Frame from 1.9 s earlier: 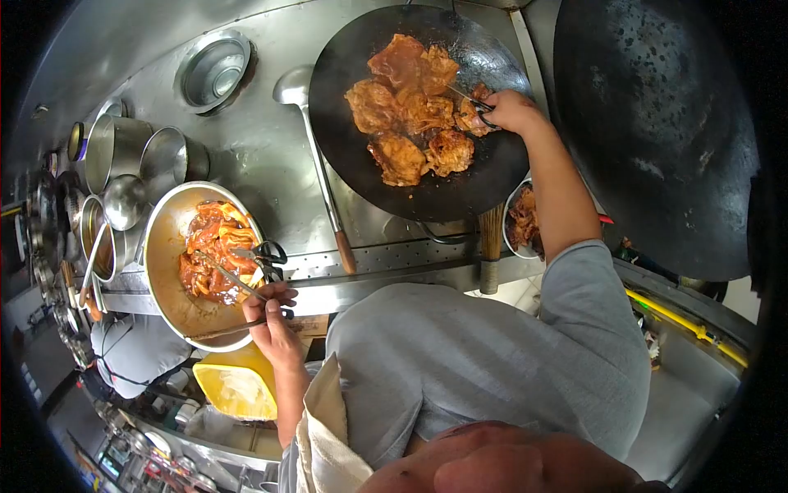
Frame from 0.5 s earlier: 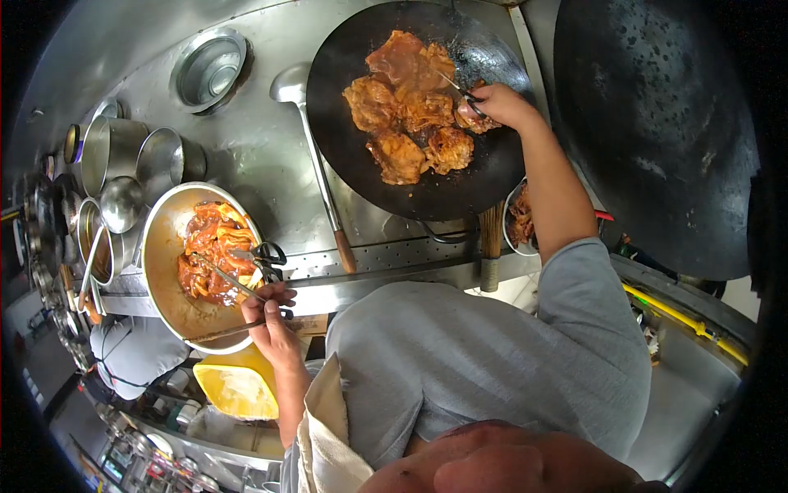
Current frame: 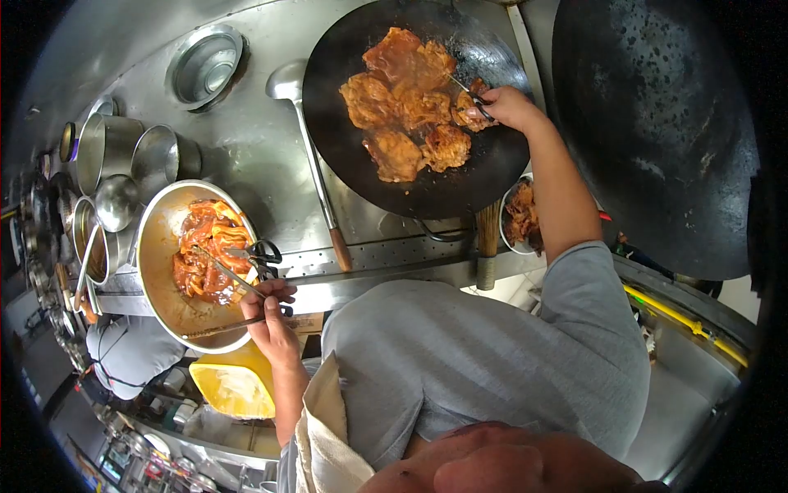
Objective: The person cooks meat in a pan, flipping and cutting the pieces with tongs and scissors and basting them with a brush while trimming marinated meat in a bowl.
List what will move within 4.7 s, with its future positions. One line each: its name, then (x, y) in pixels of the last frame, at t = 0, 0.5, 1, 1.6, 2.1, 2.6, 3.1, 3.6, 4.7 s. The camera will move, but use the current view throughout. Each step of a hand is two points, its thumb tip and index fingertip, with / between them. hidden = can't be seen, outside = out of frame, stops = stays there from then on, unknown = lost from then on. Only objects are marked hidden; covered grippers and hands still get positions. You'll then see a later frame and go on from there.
right hand: (469, 114)/(481, 111) (465, 121)/(484, 121) (456, 101)/(470, 115) (458, 103)/(480, 120) (457, 104)/(480, 120) (459, 103)/(481, 120) (453, 104)/(476, 120) (455, 105)/(482, 121) (455, 96)/(460, 110)

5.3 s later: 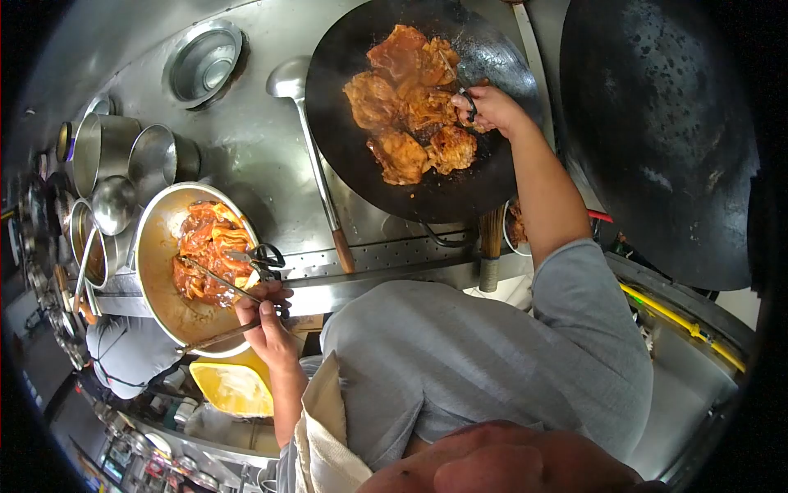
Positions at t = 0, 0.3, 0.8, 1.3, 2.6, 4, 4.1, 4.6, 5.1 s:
black-handled scissor tongs: (464, 95) (460, 80) (466, 103) (473, 103) (465, 87) (491, 88) (487, 86) (481, 75) (489, 95)
browned meat piece: (438, 62) (438, 62) (438, 62) (438, 62) (438, 62) (454, 70) (452, 71) (461, 57) (453, 67)
right hand: (451, 99)/(459, 109) (454, 95)/(457, 100) (462, 117)/(484, 127) (469, 118)/(490, 127) (458, 93)/(470, 111) (512, 104)/(512, 101) (507, 101)/(508, 98) (483, 94)/(495, 92) (503, 103)/(505, 100)

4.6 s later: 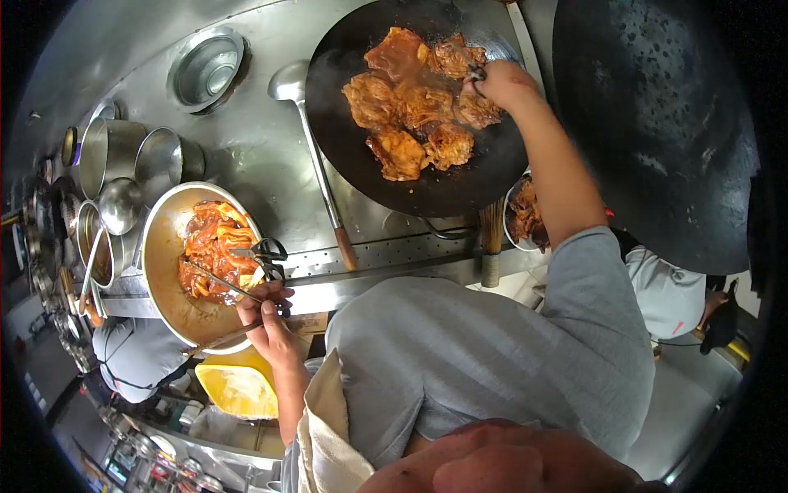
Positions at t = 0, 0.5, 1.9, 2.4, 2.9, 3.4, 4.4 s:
metal tongs: (235, 312) (236, 315) (237, 378) (244, 370) (218, 399) (212, 405) (395, 281)
black-handled scissor tongs: (474, 73) (482, 91) (484, 167) (509, 141) (273, 289) (237, 261) (254, 275)
left hand: (265, 302)/(266, 296) (269, 307)/(266, 296) (262, 371)/(260, 363) (272, 358)/(272, 349) (237, 394)/(233, 386) (230, 400)/(228, 390) (365, 362)/(362, 333)
right hand: (477, 90)/(489, 88) (497, 99)/(499, 96) (496, 213)/(506, 189) (514, 199)/(524, 167) (318, 325)/(314, 308) (249, 309)/(246, 299) (388, 325)/(388, 295)

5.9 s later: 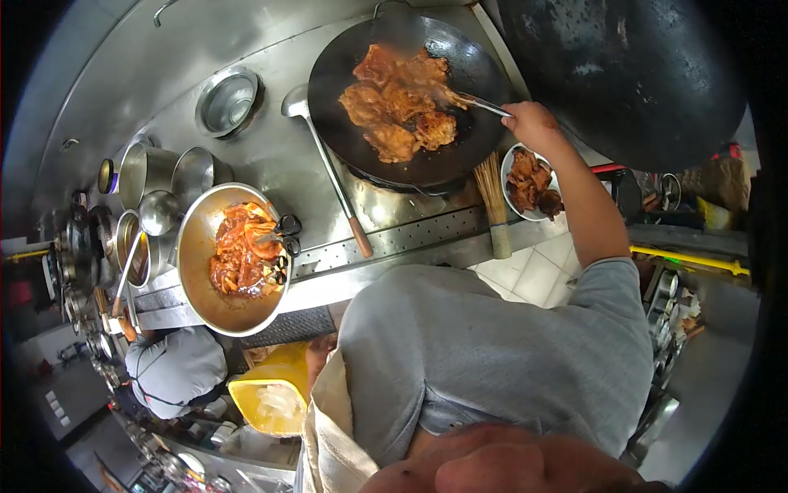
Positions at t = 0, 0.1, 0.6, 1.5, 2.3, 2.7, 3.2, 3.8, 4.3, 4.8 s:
metal tongs: (480, 104) (478, 102) (486, 97) (483, 100) (494, 91) (504, 112) (494, 104) (476, 108) (480, 101) (479, 92)
right hand: (505, 116)/(503, 106) (500, 118)/(499, 118) (503, 112)/(508, 111) (496, 104)/(496, 98) (512, 115)/(523, 98) (529, 139)/(531, 116) (514, 104)/(523, 108) (488, 114)/(489, 108) (505, 108)/(501, 100) (507, 106)/(509, 107)

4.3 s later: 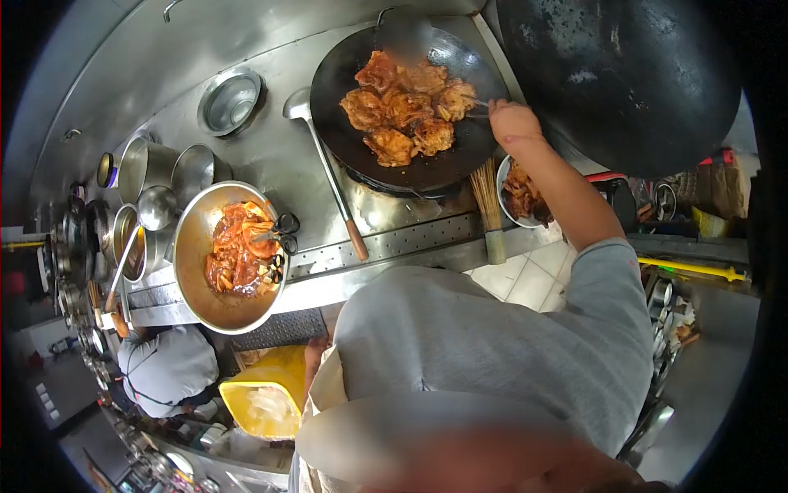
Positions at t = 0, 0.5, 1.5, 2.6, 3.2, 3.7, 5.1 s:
metal tongs: (478, 108) (477, 99) (460, 80) (470, 99) stops
browned meat piece: (456, 100) (459, 93) (443, 105) (460, 114) stops
left hand: (328, 335)/(327, 339) (324, 332)/(325, 337) (328, 336)/(328, 339) (324, 329)/(326, 335) (321, 321)/(324, 327) stops
right hand: (501, 115)/(498, 107) (504, 113)/(506, 114) (484, 81)/(487, 80) (489, 100)/(491, 103) (489, 104)/(493, 100) (485, 94)/(487, 93) (489, 104)/(490, 99)

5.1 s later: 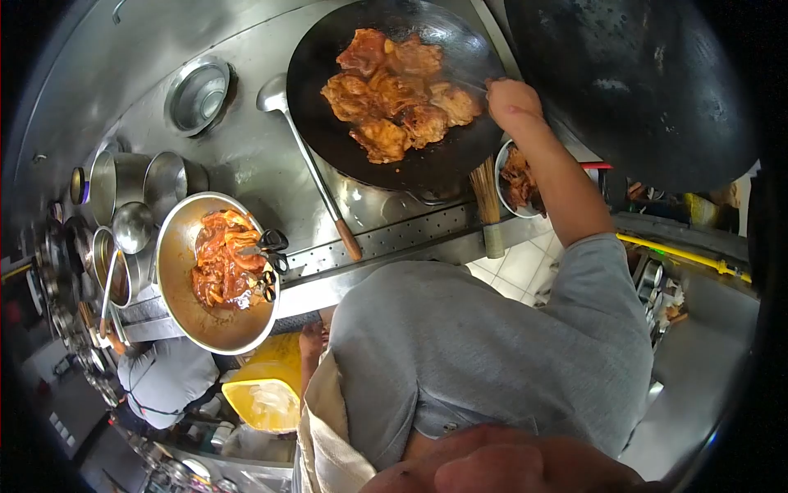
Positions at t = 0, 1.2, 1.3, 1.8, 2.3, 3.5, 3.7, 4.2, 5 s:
metal tongs: (472, 85) (474, 103) (473, 97) (481, 106) (460, 123) (366, 145) (249, 324) (223, 378) (236, 356)
black-handled scissor tongs: (262, 283) (262, 283) (262, 283) (262, 283) (262, 283) (262, 283) (262, 283) (260, 291) (458, 110)
left hand: (319, 320)/(320, 326) (320, 322)/(322, 324) (322, 323)/(323, 325) (327, 331)/(328, 332) (325, 331)/(328, 334) (325, 334)/(332, 332) (268, 339)/(273, 309) (238, 370)/(243, 366) (258, 357)/(257, 352)
right hand: (493, 93)/(494, 87) (492, 113)/(491, 114) (490, 111)/(492, 111) (507, 127)/(503, 106) (499, 128)/(479, 113) (405, 184)/(404, 149) (291, 339)/(266, 305) (245, 285)/(254, 281) (457, 123)/(478, 111)

